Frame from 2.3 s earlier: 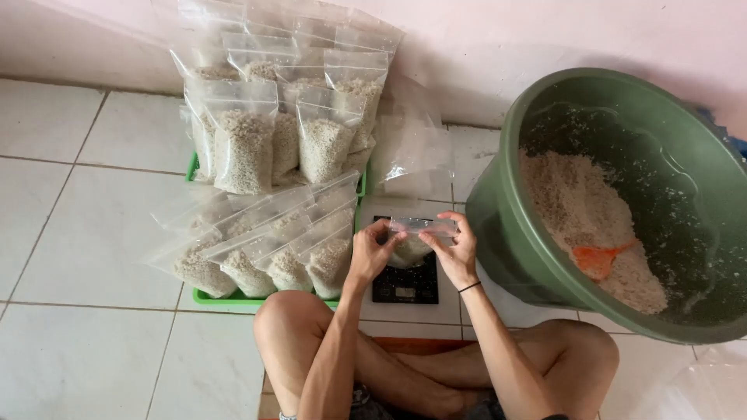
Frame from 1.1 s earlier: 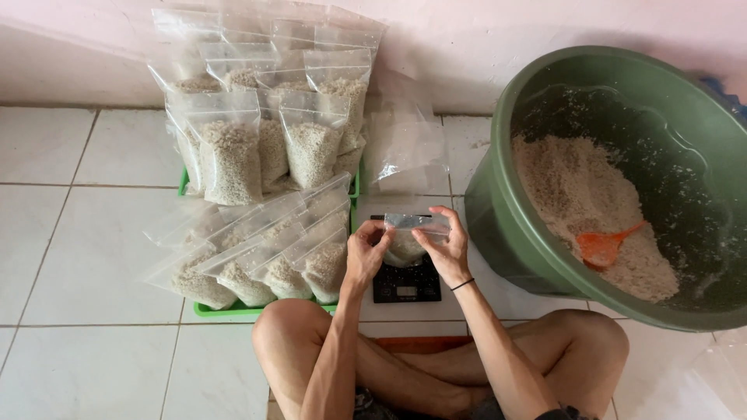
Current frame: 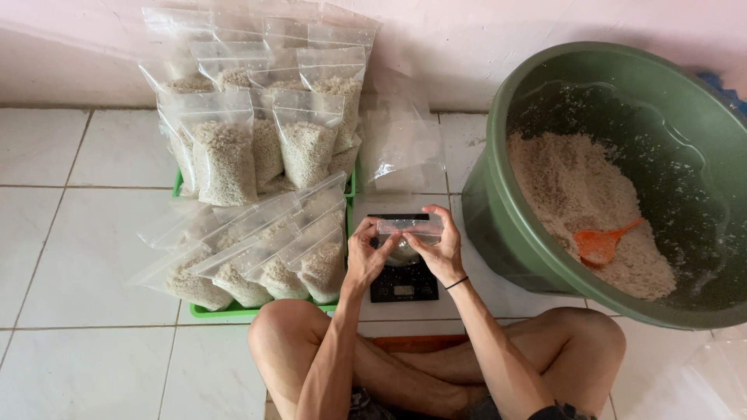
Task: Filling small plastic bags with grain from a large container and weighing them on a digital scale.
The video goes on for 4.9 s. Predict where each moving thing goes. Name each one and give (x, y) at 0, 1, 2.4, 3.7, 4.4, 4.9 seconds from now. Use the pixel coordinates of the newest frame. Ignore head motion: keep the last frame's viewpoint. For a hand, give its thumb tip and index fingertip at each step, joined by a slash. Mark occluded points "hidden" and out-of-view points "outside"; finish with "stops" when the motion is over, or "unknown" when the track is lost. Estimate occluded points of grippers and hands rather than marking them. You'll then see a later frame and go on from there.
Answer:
left hand: (400, 236)/(399, 233) (400, 235)/(399, 231) (397, 234)/(396, 231) (389, 230)/(388, 227) stops
right hand: (401, 236)/(421, 208) (412, 233)/(438, 219) (427, 233)/(456, 220) (434, 231)/(460, 214) (396, 225)/(385, 207) (440, 229)/(441, 219)

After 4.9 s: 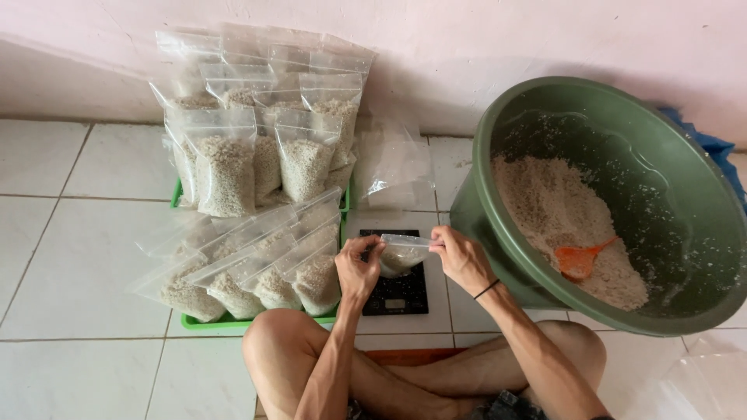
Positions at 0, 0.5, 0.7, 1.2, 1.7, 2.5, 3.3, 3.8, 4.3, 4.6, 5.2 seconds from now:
grain-filled zip bag: (403, 253) (399, 250) (408, 253) (393, 235) (268, 155) (261, 158) (273, 168) stops
clear zip bag: hidden hidden hidden hidden hidden hidden hidden (390, 174) (390, 167) (393, 167) (423, 228)
left hand: (384, 245)/(382, 243) (410, 277)/(373, 239) (429, 298)/(384, 245) (413, 272)/(362, 233) (289, 189)/(235, 160) (264, 179)/(249, 188) (361, 298)/(372, 285) (362, 298)/(372, 288) (363, 297)/(371, 285) (364, 294)/(371, 283) (387, 259)/(385, 240)
right hand: (432, 247)/(434, 237) (423, 246)/(426, 246) (422, 251)/(424, 253) (450, 268)/(445, 248) (424, 294)/(419, 280) (412, 308)/(407, 293) (402, 317)/(396, 305) (393, 215)/(386, 205) (392, 198)/(386, 195) (408, 199)/(400, 188) (454, 258)/(446, 246)

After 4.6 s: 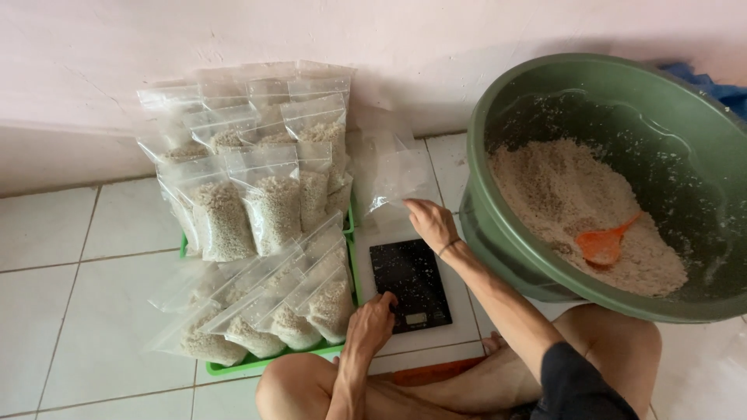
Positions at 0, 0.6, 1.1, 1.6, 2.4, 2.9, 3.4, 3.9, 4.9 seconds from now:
clear zip bag: (394, 181) (434, 239) (455, 272) (458, 267) (434, 247) (412, 250) (414, 260) (425, 280) (420, 282)
left hand: (386, 315)/(391, 303) (404, 275)/(399, 255) (396, 246)/(392, 226) (384, 211)/(382, 203) (420, 279)/(419, 269) (420, 277)/(416, 279) (429, 282)/(422, 285) (442, 323)/(410, 248) (430, 307)/(421, 261)
right hand: (415, 210)/(405, 200) (472, 265)/(462, 253) (490, 303)/(477, 296) (493, 301)/(475, 292) (429, 294)/(425, 266) (421, 290)/(417, 264) (432, 286)/(423, 271) (433, 283)/(424, 276) (447, 274)/(439, 272)

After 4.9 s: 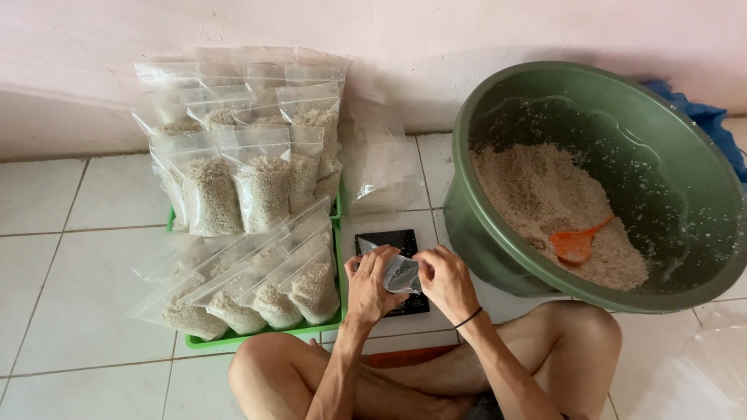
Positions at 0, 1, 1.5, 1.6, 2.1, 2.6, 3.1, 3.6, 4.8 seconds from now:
clear zip bag: (396, 270) (404, 273) (413, 267) (413, 267) (416, 268) (416, 271) (411, 271) (403, 272) (402, 271)
left hand: (405, 296)/(398, 250) (399, 291)/(400, 250) (391, 268)/(378, 245) (386, 262)/(381, 250) (380, 260)/(377, 261) (379, 261)/(381, 262) (368, 258)/(371, 260) (381, 270)/(382, 260) (376, 257)/(384, 263)
right hand: (422, 263)/(415, 261) (435, 268)/(411, 263) (449, 263)/(421, 250) (450, 262)/(424, 250) (457, 265)/(432, 259) (454, 265)/(433, 262) (451, 267)/(424, 257) (438, 268)/(413, 258) (437, 274)/(406, 256)

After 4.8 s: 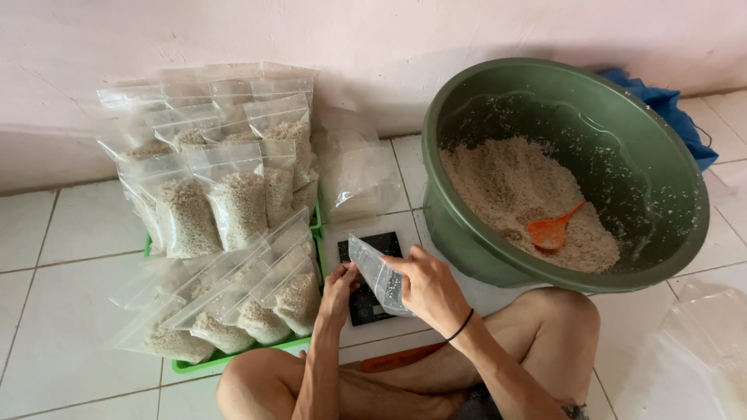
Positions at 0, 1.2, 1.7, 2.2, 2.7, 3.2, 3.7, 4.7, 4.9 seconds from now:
clear zip bag: (379, 275) (372, 277) (380, 280) (466, 230) (542, 170) (559, 195) (551, 190) (546, 186) (544, 187)
orange plastic scoop: (550, 231) (550, 231) (550, 231) (550, 231) (550, 231) (527, 231) (580, 203) (602, 174) (597, 160)
left hand: (354, 264)/(363, 268) (397, 290)/(363, 245) (415, 312)/(374, 250) (537, 299)/(495, 174) (572, 208)/(549, 136) (575, 242)/(562, 162) (572, 234)/(547, 159) (574, 226)/(529, 161) (572, 224)/(525, 162)
right hand: (411, 275)/(380, 260) (380, 260)/(381, 240) (375, 246)/(357, 263) (449, 237)/(439, 208) (548, 193)/(534, 170) (562, 209)/(554, 203) (609, 187)/(618, 189) (659, 176)/(651, 204) (653, 167)/(639, 195)

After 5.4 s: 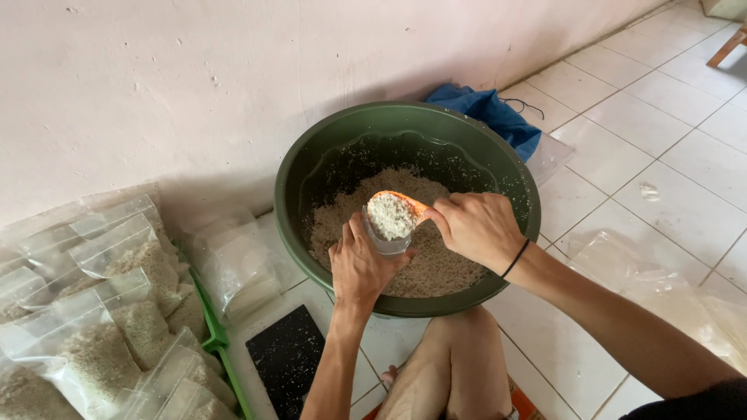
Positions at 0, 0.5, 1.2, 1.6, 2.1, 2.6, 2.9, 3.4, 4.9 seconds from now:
orange plastic scoop: (397, 212) (393, 213) (392, 214) (405, 203) (447, 233) (447, 256) (438, 213) (405, 207) (417, 189)
right hand: (434, 211)/(452, 220) (429, 211)/(444, 217) (426, 211)/(435, 213) (450, 208)/(442, 200) (472, 222)/(480, 228) (470, 242)/(490, 247) (480, 203)/(478, 218) (450, 200)/(448, 219) (457, 196)/(457, 203)

